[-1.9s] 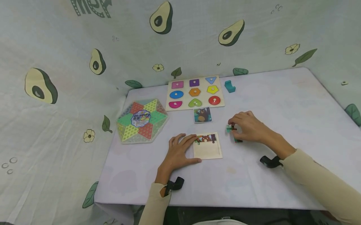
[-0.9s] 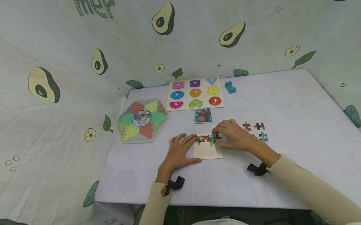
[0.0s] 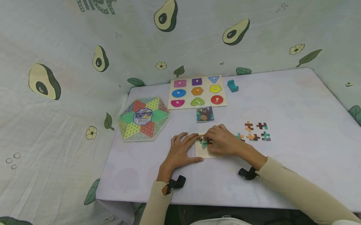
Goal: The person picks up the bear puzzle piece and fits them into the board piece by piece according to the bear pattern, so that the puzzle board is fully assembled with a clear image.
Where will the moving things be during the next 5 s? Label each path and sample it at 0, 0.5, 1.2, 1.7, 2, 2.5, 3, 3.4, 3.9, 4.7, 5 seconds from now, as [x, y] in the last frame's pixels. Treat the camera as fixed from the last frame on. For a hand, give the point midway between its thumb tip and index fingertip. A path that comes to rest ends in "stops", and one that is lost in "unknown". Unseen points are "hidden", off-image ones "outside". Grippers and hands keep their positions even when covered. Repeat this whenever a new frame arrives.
brown and orange bear-chest jigsaw piece: [249, 126] [249, 126] [249, 126] [249, 126] [249, 126] [249, 126] [251, 127] [249, 125] [248, 125] [240, 129] [237, 131]
right hand: [208, 144] [206, 145] [204, 148] [215, 140] [234, 131] [252, 125] [254, 126] [253, 126] [252, 126] [243, 131] [240, 133]

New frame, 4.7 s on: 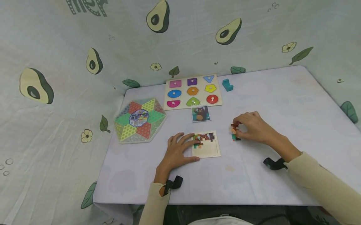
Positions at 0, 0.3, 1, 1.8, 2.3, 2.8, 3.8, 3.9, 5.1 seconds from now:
brown and orange bear-chest jigsaw piece: [235, 128] [232, 130] [224, 135] [214, 140] [209, 142] [205, 143] [202, 144] [202, 144] [205, 144]
right hand: [238, 129] [235, 131] [227, 136] [217, 140] [212, 142] [208, 143] [206, 146] [206, 146] [221, 137]

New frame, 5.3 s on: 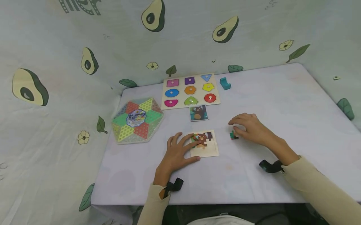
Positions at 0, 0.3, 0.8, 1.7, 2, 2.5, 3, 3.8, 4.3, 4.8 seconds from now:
dark brown and teal jigsaw piece: [254, 122] [254, 122] [255, 122] [252, 119] [249, 121] [240, 126] [234, 130] [223, 134] [216, 138] [212, 139]
right hand: [235, 128] [252, 123] [261, 122] [258, 119] [254, 122] [244, 128] [239, 131] [226, 135] [220, 139] [214, 140]

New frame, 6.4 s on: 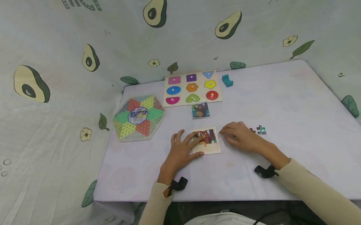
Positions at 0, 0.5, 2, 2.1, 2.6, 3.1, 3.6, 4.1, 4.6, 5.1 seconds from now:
teal and orange corner jigsaw piece: [236, 133] [236, 133] [228, 134] [226, 135] [215, 140] [209, 143] [205, 144] [200, 145] stops
right hand: [225, 138] [244, 132] [233, 135] [230, 136] [219, 141] [212, 144] [207, 146] [203, 147] [201, 150] [208, 143]

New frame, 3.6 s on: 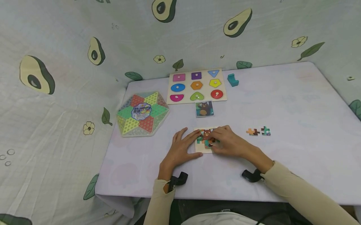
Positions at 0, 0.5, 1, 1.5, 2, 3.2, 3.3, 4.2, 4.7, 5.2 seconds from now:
teal and orange corner jigsaw piece: [209, 143] [204, 144] [201, 146] stops
orange and brown bear-belly jigsaw piece: [253, 132] [253, 132] [253, 132] [253, 132] hidden [254, 132] [254, 132] [248, 134] [240, 136] [233, 139]
right hand: [211, 145] [207, 146] [205, 148] [213, 142] [235, 137] [259, 133] [258, 133] [253, 135] [245, 138] [237, 140]

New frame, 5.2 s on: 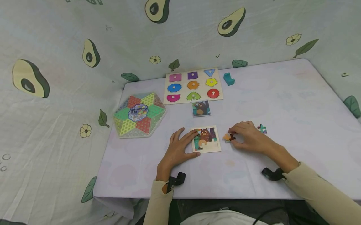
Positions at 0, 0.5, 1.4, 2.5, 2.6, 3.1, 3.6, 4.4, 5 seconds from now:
orange and brown bear-belly jigsaw piece: [229, 137] [222, 139] [210, 143] [208, 144] [208, 144] [206, 145] stops
right hand: [233, 139] [226, 141] [214, 145] [210, 145] [210, 145] [208, 149] stops

